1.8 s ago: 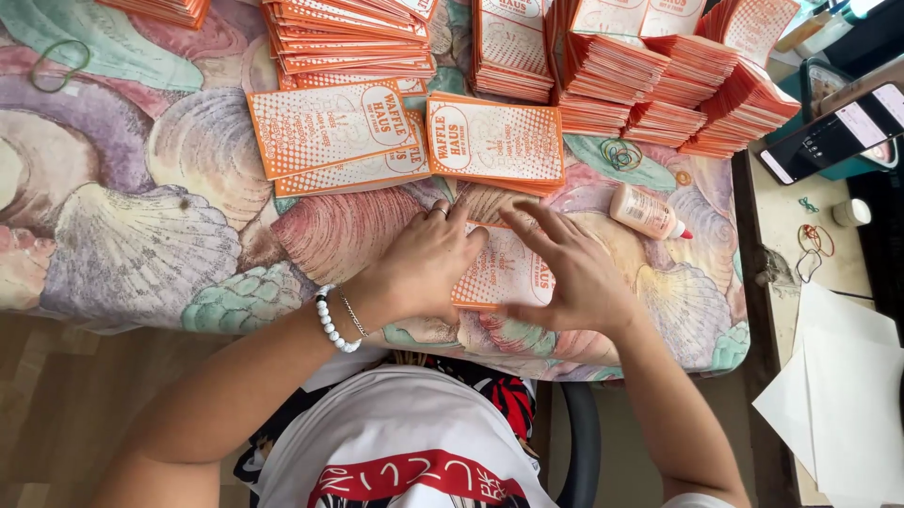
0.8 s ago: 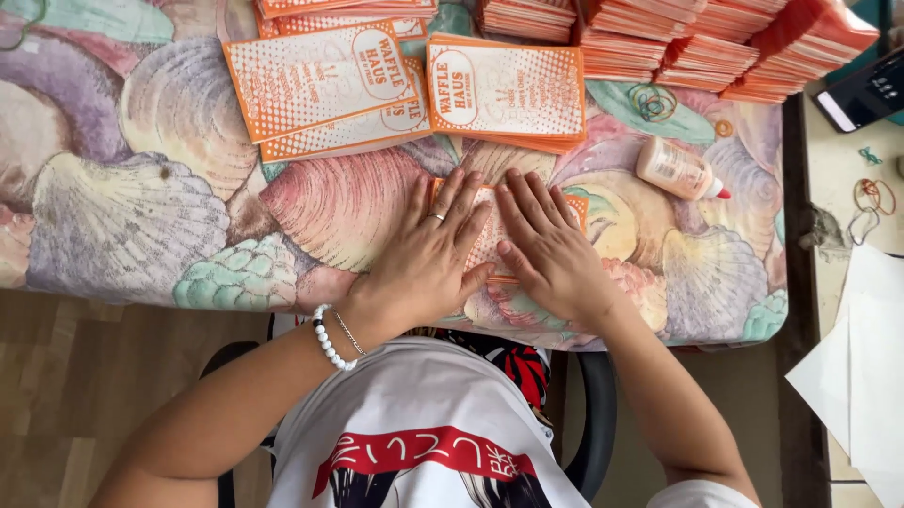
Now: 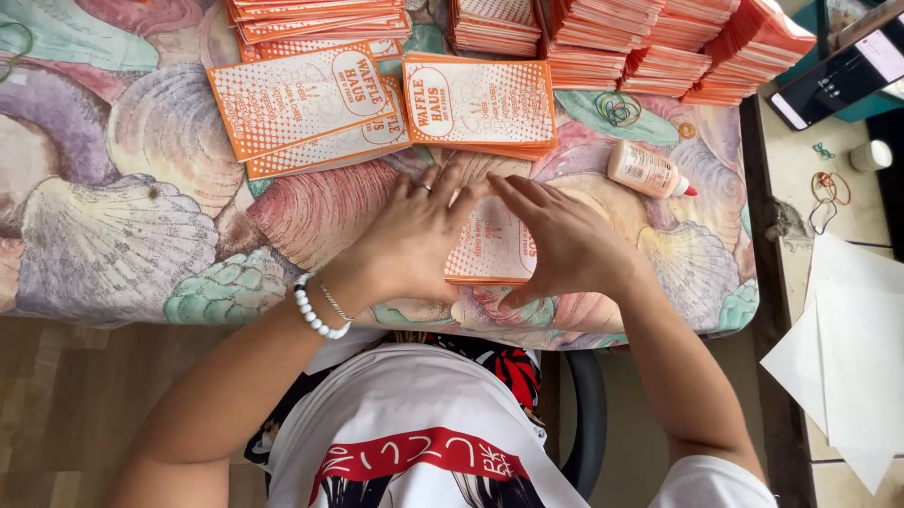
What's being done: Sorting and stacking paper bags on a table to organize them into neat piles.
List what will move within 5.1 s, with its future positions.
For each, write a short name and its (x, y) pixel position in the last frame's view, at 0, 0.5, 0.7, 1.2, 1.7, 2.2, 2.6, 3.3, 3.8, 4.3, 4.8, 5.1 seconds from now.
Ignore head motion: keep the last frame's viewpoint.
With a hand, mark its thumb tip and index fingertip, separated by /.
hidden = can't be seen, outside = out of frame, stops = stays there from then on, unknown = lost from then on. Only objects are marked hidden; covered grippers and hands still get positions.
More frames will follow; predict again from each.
small stack of orange and white paper bags: (489, 240) (494, 249) (485, 252) (482, 245) (475, 245) (489, 250) (495, 249) (501, 87) (493, 98) stops
left hand: (459, 309)/(480, 190) (448, 292)/(471, 205) (445, 296)/(460, 218) (495, 275)/(480, 200) (467, 261)/(460, 200) (465, 265)/(467, 208) (466, 310)/(458, 237) (447, 153)/(478, 43) (438, 183)/(468, 67) (423, 162)/(473, 72) (425, 155)/(477, 54) (427, 150)/(480, 48)
right hand: (509, 315)/(491, 174) (500, 240)/(501, 190) (475, 219)/(477, 172) (460, 251)/(467, 196) (473, 238)/(470, 192) (510, 232)/(515, 201) (529, 214)/(534, 216) (538, 67)/(547, 46) (522, 70)/(547, 51) (522, 67)/(556, 50) (518, 180)/(562, 48) (534, 174)/(556, 50)

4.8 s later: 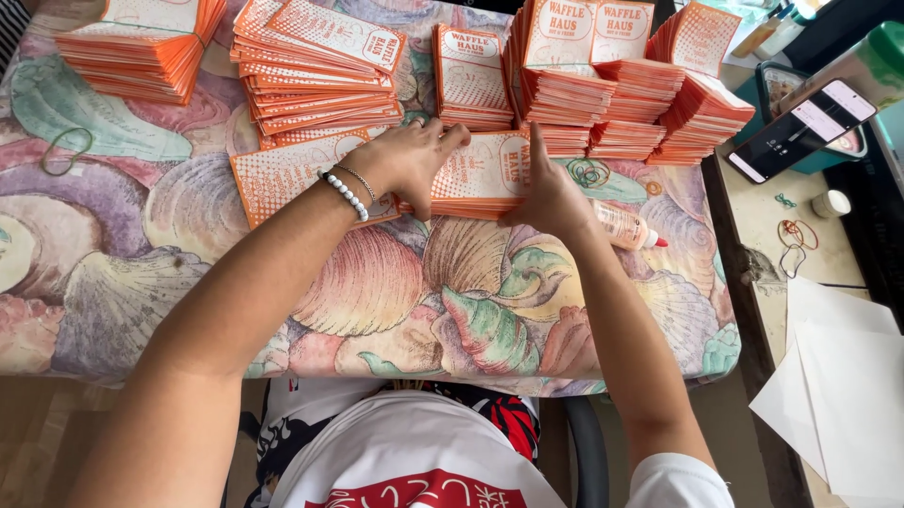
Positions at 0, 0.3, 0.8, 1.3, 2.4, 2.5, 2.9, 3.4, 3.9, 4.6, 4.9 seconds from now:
small stack of orange and white paper bags: (477, 168) (478, 168) (464, 171) (462, 173) (462, 166) (463, 166) (456, 169) (454, 152) stops
orange and white Waffle Haus paper bag: (287, 178) (287, 178) (287, 178) (287, 178) (287, 178) (287, 178) (300, 193) (284, 233) (346, 253) (462, 279) (462, 279)
orange and white Waffle Haus paper bag: (380, 212) (380, 212) (380, 212) (380, 212) (380, 212) (380, 212) (380, 212) (353, 268) (517, 244) (392, 308) (392, 308)
left hand: (419, 217)/(463, 130) (420, 212)/(465, 126) (414, 215)/(457, 136) (414, 214)/(457, 125) (412, 182)/(386, 99) (335, 170)/(320, 120) (332, 225)/(315, 151) (301, 259)/(298, 224) (347, 279)/(340, 246) (319, 89)/(314, 67) (363, 68)/(361, 75)
right hand: (504, 235)/(535, 124) (518, 230)/(530, 126) (494, 251)/(470, 104) (489, 230)/(453, 106) (498, 221)/(455, 119) (498, 222)/(456, 118) (499, 223)/(455, 118) (431, 258)/(434, 195) (573, 216)/(582, 219) (530, 241)/(552, 208) (491, 155)/(495, 145)

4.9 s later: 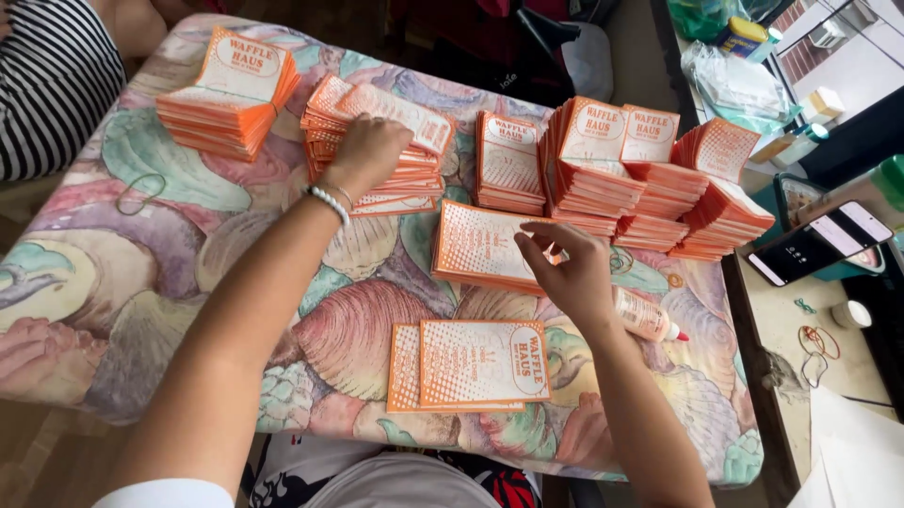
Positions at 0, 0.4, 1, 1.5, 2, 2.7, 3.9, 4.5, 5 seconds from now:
orange and white Waffle Haus paper bag: (398, 120) (407, 149) (461, 235) (477, 290) (474, 312) (309, 282) (400, 362) (449, 399) (449, 399)
orange and white Waffle Haus paper bag: hidden hidden (372, 132) (372, 132) (372, 132) (372, 132) (372, 132) (364, 133) (373, 162)
left hand: (404, 145)/(402, 149) (401, 150)/(393, 151) (449, 240)/(428, 230) (408, 274)/(422, 195) (401, 298)/(409, 293) (243, 284)/(249, 277) (327, 304)/(345, 300) (342, 325)/(374, 318) (331, 314)/(333, 291)
right hand: (518, 240)/(522, 231) (535, 245)/(537, 242) (527, 250)/(551, 212) (543, 265)/(551, 255) (534, 299)/(541, 273) (557, 344)/(534, 348) (543, 352)/(508, 350) (427, 190)/(410, 152) (438, 162)/(441, 154)

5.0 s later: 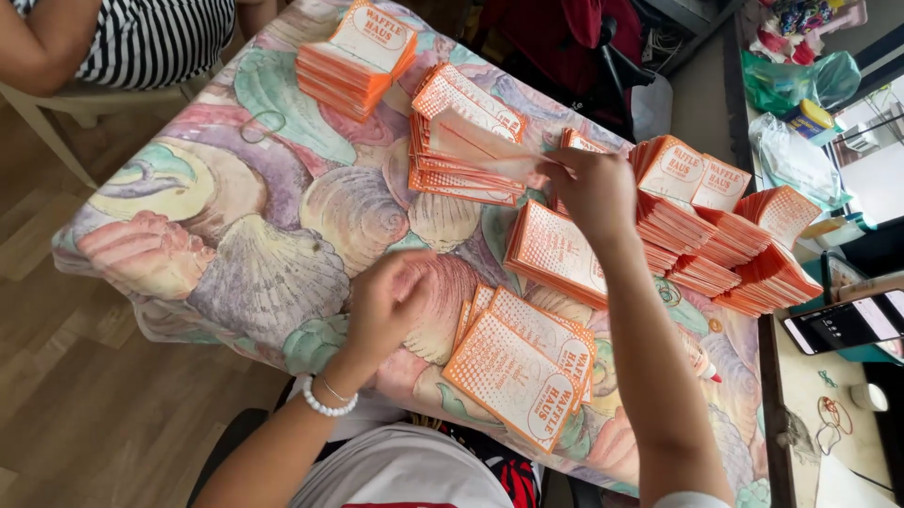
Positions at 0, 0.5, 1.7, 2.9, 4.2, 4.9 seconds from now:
orange and white Waffle Haus paper bag: (483, 150) (528, 311) (549, 336) (536, 352) (513, 410) (513, 410)
orange and white Waffle Haus paper bag: hidden (485, 128) (485, 128) (485, 128) (452, 113) (565, 326)
left hand: (430, 277)/(438, 256) (442, 306)/(473, 269) (478, 289)/(483, 293) (477, 293)/(478, 299) (437, 308)/(460, 306) (483, 258)/(467, 279)
right hand: (543, 164)/(547, 158) (591, 306)/(617, 300) (601, 343)/(612, 359) (592, 345)/(594, 362) (492, 170)/(474, 162) (631, 281)/(709, 224)

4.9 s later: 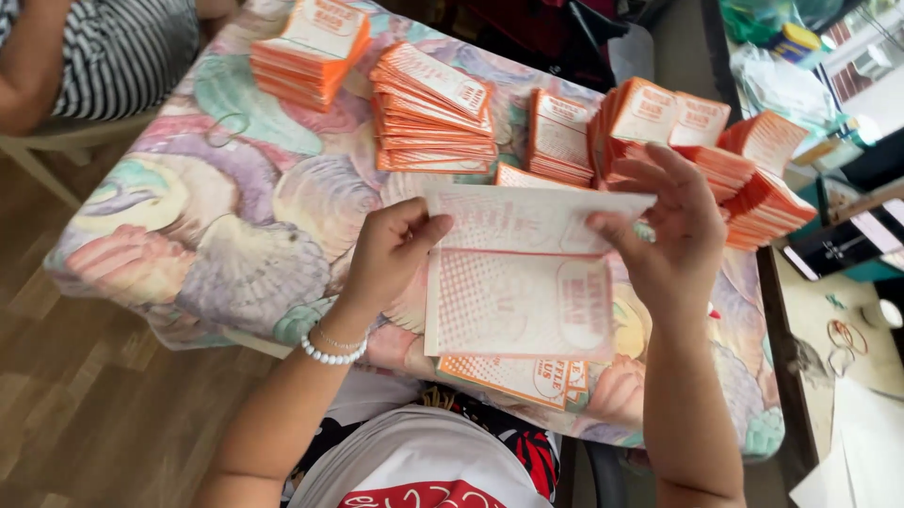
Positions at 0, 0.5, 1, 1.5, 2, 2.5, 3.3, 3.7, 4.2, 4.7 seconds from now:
orange and white Waffle Haus paper bag: (520, 268) (543, 288) (395, 214) (517, 293) (389, 192) (514, 333) (514, 333) (514, 333) (514, 333) hidden
orange and white Waffle Haus paper bag: hidden (564, 333) (530, 336) hidden hidden hidden hidden hidden hidden hidden
orange and white Waffle Haus paper bag: hidden hidden hidden (531, 315) (524, 341) (576, 350) (576, 350) (576, 350) hidden hidden
orange and white Waffle Haus paper bag: (435, 79) (435, 79) (435, 79) (435, 79) (435, 79) (435, 79) (462, 127) (519, 249) (523, 281) (519, 279)
left hand: (445, 220)/(433, 243) (471, 255)/(478, 256) (316, 202)/(311, 225) (444, 255)/(445, 261) (310, 213)/(306, 212) (449, 271)/(473, 286) (463, 112)/(463, 113) (504, 230)/(500, 225) (459, 248)/(471, 233) (439, 249)/(447, 255)
right hand: (586, 217)/(655, 146) (597, 299)/(617, 327) (623, 359)/(558, 314) (570, 290)/(578, 293) (599, 331)/(566, 326) (640, 327)/(616, 300) (645, 304)/(637, 296) (554, 256)/(555, 239) (589, 280)/(617, 245) (588, 270)/(601, 294)

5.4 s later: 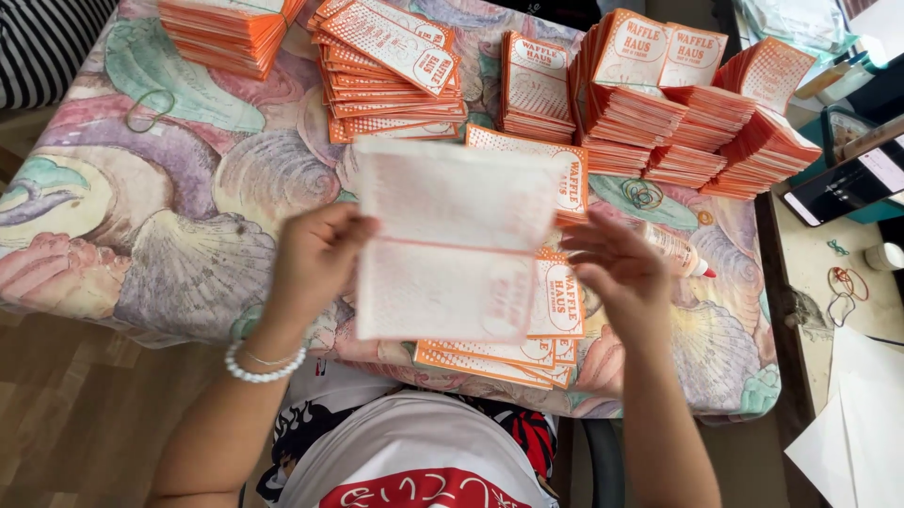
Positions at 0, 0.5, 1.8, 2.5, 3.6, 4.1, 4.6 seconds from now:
orange and white Waffle Haus paper bag: (452, 243) (482, 261) (502, 316) (502, 316) (502, 316) hidden hidden
orange and white Waffle Haus paper bag: (391, 44) (391, 44) (390, 51) (467, 160) (407, 230) (457, 217) (496, 262)
orange and white Waffle Haus paper bag: hidden hidden hidden hidden (523, 271) (545, 304) (545, 304)
left hand: (378, 220)/(377, 231) (388, 223)/(395, 234) (411, 108)/(421, 58) (444, 143)/(439, 127) (355, 184)/(357, 181) (383, 176)/(384, 184) (400, 213)/(400, 218)
right hand: (571, 267)/(586, 216) (595, 260)/(606, 254) (603, 286)/(616, 248) (599, 247)/(622, 211) (592, 269)/(593, 255) (573, 262)/(594, 194) (577, 249)/(586, 251)

